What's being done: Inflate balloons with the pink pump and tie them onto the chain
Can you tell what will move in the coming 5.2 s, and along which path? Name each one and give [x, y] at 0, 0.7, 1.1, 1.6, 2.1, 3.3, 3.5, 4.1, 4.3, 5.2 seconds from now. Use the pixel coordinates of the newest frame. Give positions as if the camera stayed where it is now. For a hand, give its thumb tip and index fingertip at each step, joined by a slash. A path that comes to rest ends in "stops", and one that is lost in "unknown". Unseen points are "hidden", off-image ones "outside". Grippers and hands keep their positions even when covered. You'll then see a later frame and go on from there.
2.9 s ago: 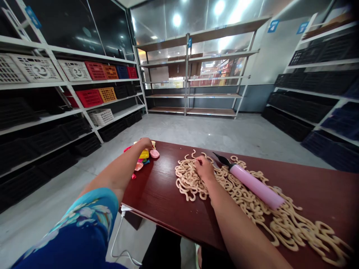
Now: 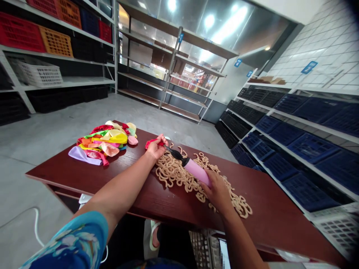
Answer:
red Hello Kitty balloon: [150, 144] [152, 146] [148, 140] [144, 142] [155, 123] [150, 71] [140, 62] [160, 98] [148, 70] [156, 85]
pink hand pump: [195, 170] [192, 166] [182, 154] [178, 153] [181, 151] [184, 150] stops
left hand: [162, 139]/[162, 135] [168, 140]/[166, 138] [155, 131]/[157, 133] [158, 132]/[159, 129] [171, 121]/[169, 120] [170, 103]/[167, 102] [166, 95]/[162, 95] [178, 122]/[176, 123] [170, 104]/[167, 103] [176, 116]/[174, 115]
right hand: [202, 182]/[204, 169] [197, 176]/[199, 165] [187, 163]/[189, 151] [183, 160]/[188, 152] stops

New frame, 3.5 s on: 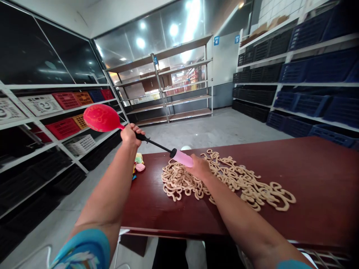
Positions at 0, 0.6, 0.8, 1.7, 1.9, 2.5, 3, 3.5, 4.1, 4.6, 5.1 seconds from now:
red Hello Kitty balloon: [102, 118] [133, 129] [111, 118] [123, 123] [100, 116] [136, 125] [94, 115] [134, 126] [94, 115] [135, 120] [98, 115]
left hand: [136, 124]/[133, 127] [160, 138]/[158, 139] [143, 129]/[140, 130] [154, 134]/[151, 135] [139, 126]/[135, 128] [164, 137]/[162, 139] [136, 125]/[133, 126] [164, 138]/[161, 140] [138, 126]/[134, 127] [164, 136]/[162, 138] [141, 127]/[137, 127]

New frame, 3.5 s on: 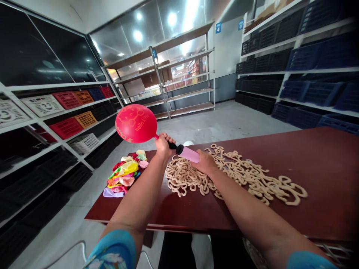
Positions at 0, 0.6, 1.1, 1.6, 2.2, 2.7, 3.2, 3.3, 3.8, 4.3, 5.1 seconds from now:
red Hello Kitty balloon: [136, 123] [94, 113] [136, 117] [98, 113] [125, 117] [112, 119] [124, 114] [109, 114] [121, 118] [105, 114] [131, 118]
left hand: [166, 134]/[164, 137] [139, 123]/[135, 125] [167, 133]/[164, 135] [143, 123]/[139, 124] [160, 131]/[156, 132] [153, 128]/[150, 130] [159, 129]/[156, 130] [151, 125]/[147, 126] [159, 130]/[156, 132] [149, 125]/[145, 126] [166, 132]/[163, 134]

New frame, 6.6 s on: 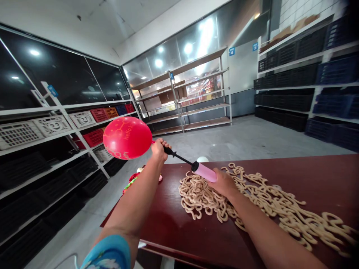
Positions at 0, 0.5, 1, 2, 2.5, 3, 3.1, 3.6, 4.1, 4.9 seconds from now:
red Hello Kitty balloon: [127, 137] [152, 141] [138, 144] [153, 163] [215, 156] [219, 151] [220, 150] [228, 151] [198, 146] [163, 150]
pink hand pump: [206, 173] [202, 171] [203, 173] [248, 191] [211, 191] stops
left hand: [164, 141]/[161, 142] [179, 149]/[177, 149] [174, 148]/[171, 150] [180, 169]/[178, 168] [200, 182]/[202, 179] [204, 184]/[205, 189] [203, 184]/[206, 188] [201, 178]/[204, 185] [181, 167]/[179, 172] [183, 167]/[185, 169]
right hand: [209, 180]/[212, 174] [208, 179]/[211, 173] [208, 180]/[211, 175] [223, 178]/[222, 173] [196, 184]/[194, 177] [198, 177]/[196, 176] [198, 177]/[196, 177] [201, 176]/[199, 175] [198, 179]/[199, 174] [204, 172]/[202, 172]

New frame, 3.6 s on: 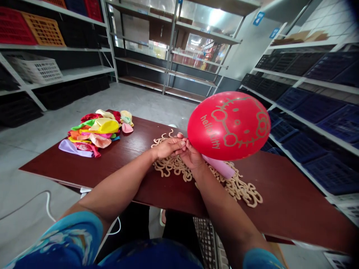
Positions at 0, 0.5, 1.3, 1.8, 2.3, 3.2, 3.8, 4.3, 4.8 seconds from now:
red Hello Kitty balloon: [229, 126] [194, 108] [146, 96] [200, 113] [182, 107] [175, 117] [182, 102] [178, 108] [175, 112]
short beige cord: hidden hidden [184, 136] [179, 143] [187, 133] [171, 136] [172, 137] [170, 137] [169, 137]
left hand: [185, 143]/[184, 150] [163, 126]/[160, 130] [166, 127]/[167, 129] [179, 138]/[179, 143] [171, 131]/[171, 135] [169, 132]/[166, 134] [175, 138]/[170, 139] unknown
right hand: [186, 142]/[183, 140] [179, 143]/[180, 138] [188, 138]/[185, 138] [179, 144]/[178, 143] [199, 132]/[199, 132] [178, 132]/[174, 139] [176, 135]/[172, 135] unknown

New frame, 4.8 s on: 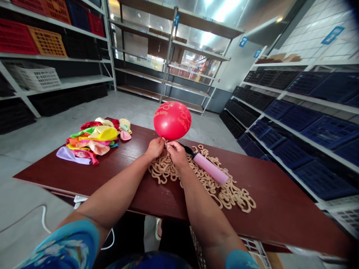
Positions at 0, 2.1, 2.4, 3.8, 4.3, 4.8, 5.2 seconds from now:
red Hello Kitty balloon: [172, 121] [170, 126] [163, 129] [182, 126] hidden hidden hidden
pale yellow balloon: hidden hidden hidden [126, 123] [139, 129] [153, 136] [172, 142]
short beige cord: [166, 144] [171, 148] [174, 151] hidden hidden hidden hidden
left hand: [164, 139]/[165, 145] [173, 145]/[170, 152] [175, 152]/[170, 157] [156, 130]/[151, 128] unknown
right hand: [167, 146]/[166, 145] [174, 143]/[176, 145] [176, 142]/[178, 145] [172, 144]/[172, 147] [172, 144]/[171, 147] [171, 142]/[168, 146] [173, 142]/[171, 143]

